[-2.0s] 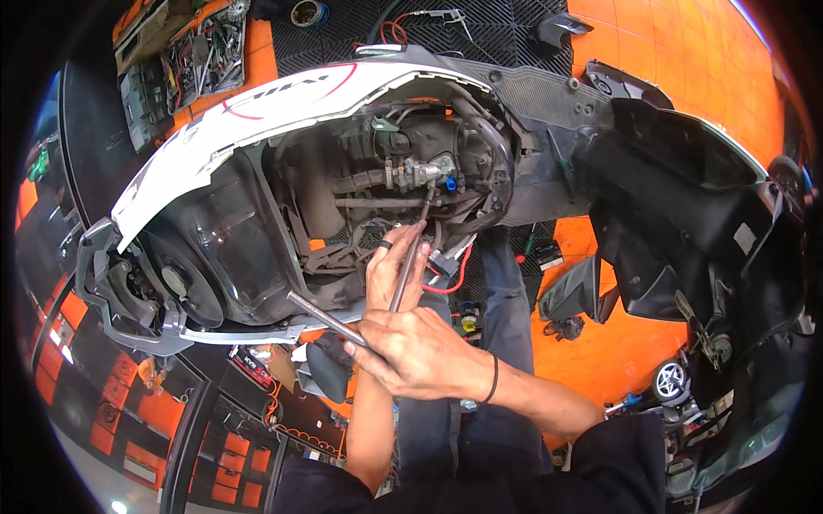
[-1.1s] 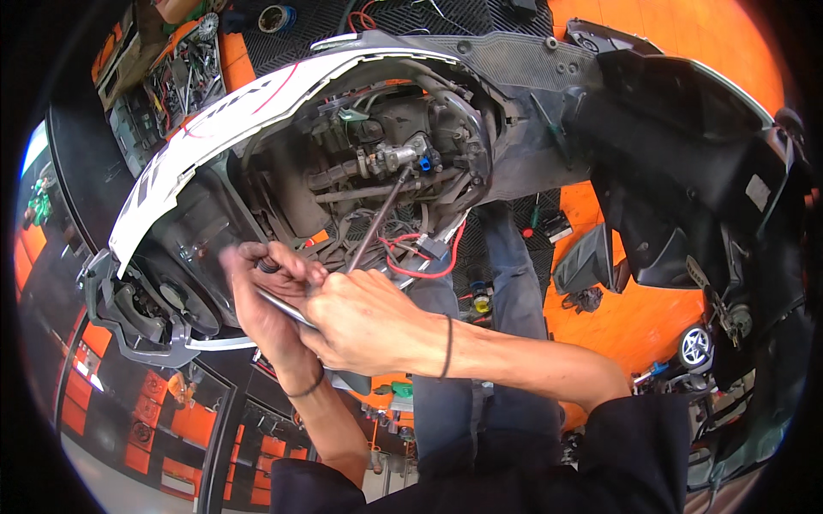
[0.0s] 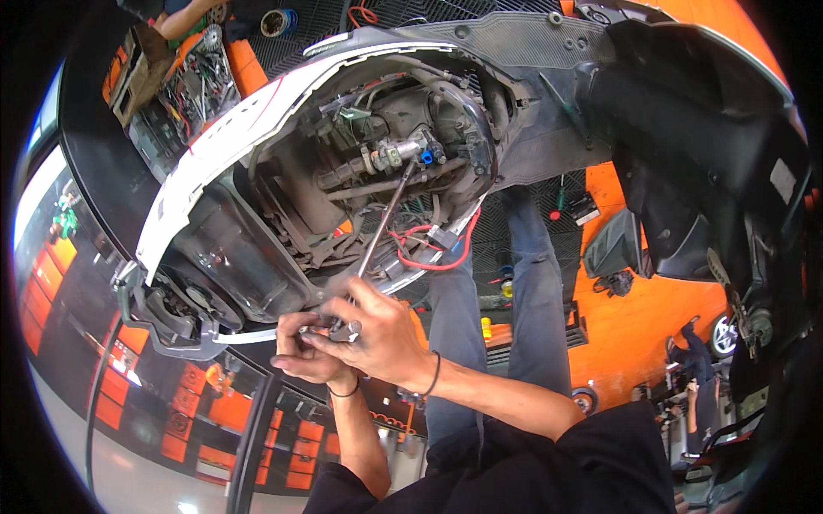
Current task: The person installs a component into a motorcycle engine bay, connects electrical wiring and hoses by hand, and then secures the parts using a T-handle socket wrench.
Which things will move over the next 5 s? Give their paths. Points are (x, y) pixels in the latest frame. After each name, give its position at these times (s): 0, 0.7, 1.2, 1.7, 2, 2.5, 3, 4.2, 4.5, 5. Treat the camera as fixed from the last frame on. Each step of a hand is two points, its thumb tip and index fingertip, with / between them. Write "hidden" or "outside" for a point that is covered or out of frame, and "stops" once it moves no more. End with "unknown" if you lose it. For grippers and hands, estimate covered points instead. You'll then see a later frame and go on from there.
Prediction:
T-handle socket wrench: (377, 242) (363, 243) (351, 253) (368, 244) (372, 237) (399, 225) (380, 183) (332, 270) (492, 186) (563, 94)
left hand: (277, 352)/(313, 316) (344, 319)/(318, 313) (341, 293)/(330, 263) (371, 301)/(355, 267) (373, 293)/(360, 266) (380, 312)/(365, 306) (344, 280)/(326, 295) (319, 325)/(305, 288) (280, 274)/(308, 242) (332, 119)/(350, 122)
right hand: (316, 335)/(331, 313) (323, 313)/(335, 352) (385, 335)/(400, 358) (359, 323)/(399, 355) (333, 310)/(363, 342) (270, 330)/(300, 337) (267, 242)/(327, 291) (359, 278)/(337, 234) (484, 235)/(486, 223) (561, 116)/(567, 113)

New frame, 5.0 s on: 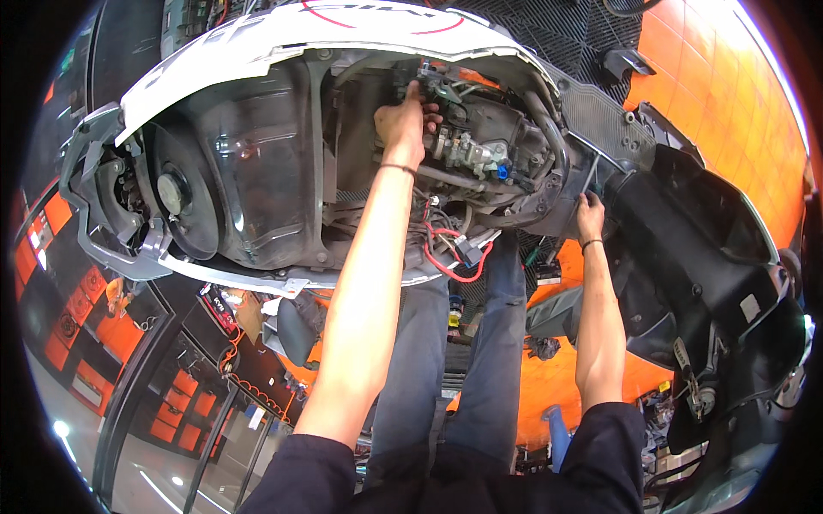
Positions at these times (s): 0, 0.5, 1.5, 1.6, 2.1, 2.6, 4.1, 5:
metal cable bracket with wire loop: (442, 91) (465, 109) (458, 116) (458, 118) (460, 114) stops
left hand: (415, 85)/(426, 99) (476, 105)/(482, 112) (446, 124)/(446, 113) (445, 130)/(452, 119) (440, 125)/(454, 114) (440, 122)/(449, 115) (473, 172)/(457, 123) (468, 167)/(455, 118)
right hand: (581, 191)/(584, 191) (581, 150)/(578, 138) (473, 114)/(481, 115) (473, 116)/(480, 117) (474, 122)/(470, 111) (471, 121)/(468, 114) (473, 122)/(479, 111) (462, 114)/(469, 107)

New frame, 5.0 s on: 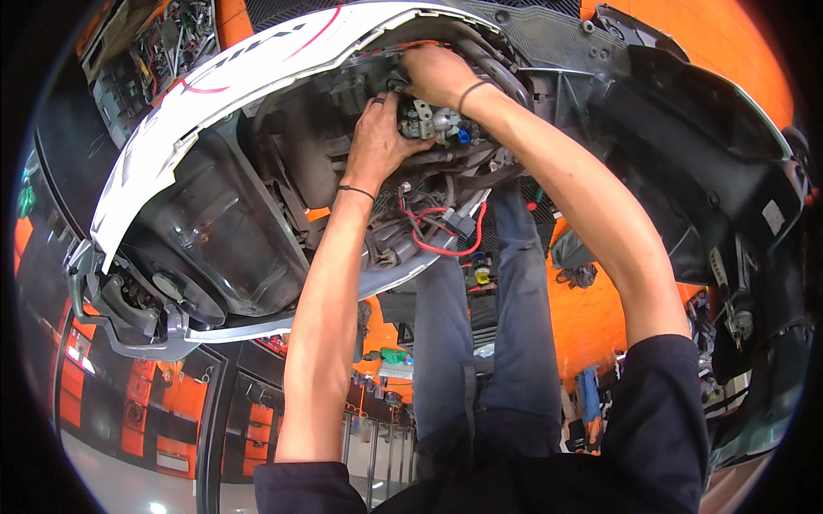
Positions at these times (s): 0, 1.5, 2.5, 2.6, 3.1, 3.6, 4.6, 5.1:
metal cable bracket with wire loop: (400, 87) (404, 91) (419, 98) (415, 92) (402, 84) (400, 88) (425, 109) (429, 118)
left hand: (435, 137)/(402, 94) (431, 140)/(403, 95) (396, 88)/(389, 80) (394, 90)/(388, 82) (383, 96)/(382, 89) (381, 100)/(382, 91) (404, 130)/(401, 99) (414, 132)/(405, 102)
right hand: (410, 85)/(414, 75) (428, 93)/(424, 73) (437, 100)/(425, 76) (434, 97)/(418, 74) (431, 86)/(414, 72) (422, 94)/(398, 77) (443, 103)/(421, 89) (446, 111)/(431, 99)

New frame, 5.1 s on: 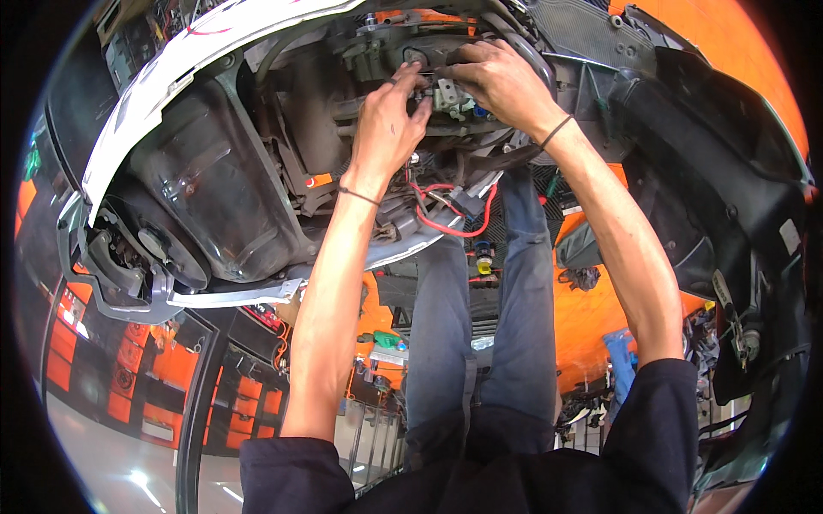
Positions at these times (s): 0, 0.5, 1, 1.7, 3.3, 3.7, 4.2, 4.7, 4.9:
metal cable bracket with wire loop: (444, 90) (439, 90) (437, 90) (422, 98) (436, 98) (431, 98) (440, 97) stops
left hand: (426, 103)/(420, 71) (447, 112)/(431, 64) (443, 110)/(439, 68) (426, 110)/(437, 81) (439, 116)/(448, 83) (445, 111)/(457, 80) stops
right hand: (463, 84)/(448, 71) (468, 99)/(442, 63) (464, 100)/(449, 64) (600, 131)/(611, 126) (542, 114)/(550, 102) (452, 106)/(455, 95) (455, 100)/(463, 96) stops

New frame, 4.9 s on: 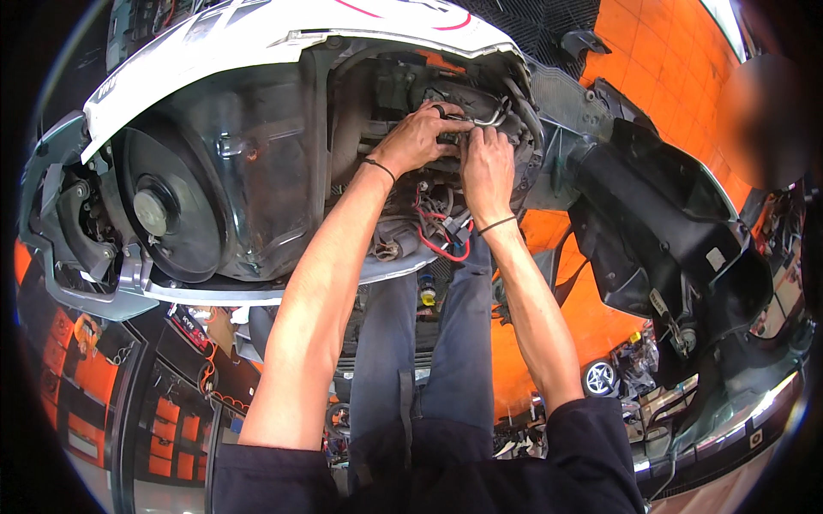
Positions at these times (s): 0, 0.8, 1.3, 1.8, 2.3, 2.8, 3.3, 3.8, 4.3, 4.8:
metal cable bracket with wire loop: (449, 136) (441, 134) (442, 137) hidden hidden hidden hidden (442, 134) (424, 129) (424, 127)
left hand: (452, 148)/(472, 125) (443, 149)/(464, 124) (448, 151)/(465, 126) (433, 146)/(453, 121) (421, 132)/(442, 112) (429, 136)/(448, 117) (440, 145)/(455, 121) (446, 151)/(460, 123) (437, 144)/(452, 120) (436, 143)/(451, 120)
right hand: (464, 140)/(472, 140) (457, 141)/(471, 139) (463, 147)/(471, 137) (443, 146)/(454, 143) (442, 132)/(449, 126) (445, 137)/(454, 131) (451, 146)/(456, 137) (464, 149)/(468, 135) (451, 139)/(459, 132) (448, 139)/(454, 132)

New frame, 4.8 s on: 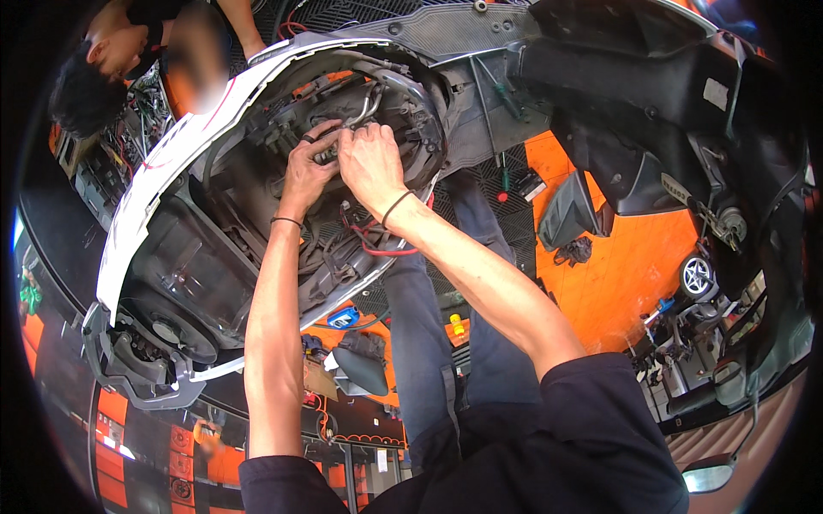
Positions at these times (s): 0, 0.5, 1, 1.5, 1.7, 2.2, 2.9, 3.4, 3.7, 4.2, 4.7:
metal cable bracket with wire loop: (327, 153) (322, 155) (335, 150) (334, 151) (333, 152) (321, 153) (328, 156) (338, 154) (351, 145) (344, 148) (344, 148)
right hand: (348, 150)/(352, 139) (345, 148)/(349, 138) (349, 147)/(357, 139) (349, 146)/(355, 138) (355, 149)/(357, 140) (344, 148)/(350, 142) (516, 127)/(515, 121) (522, 103)/(531, 104) (524, 106)/(533, 109) (527, 110)/(530, 106) (368, 149)/(367, 140)

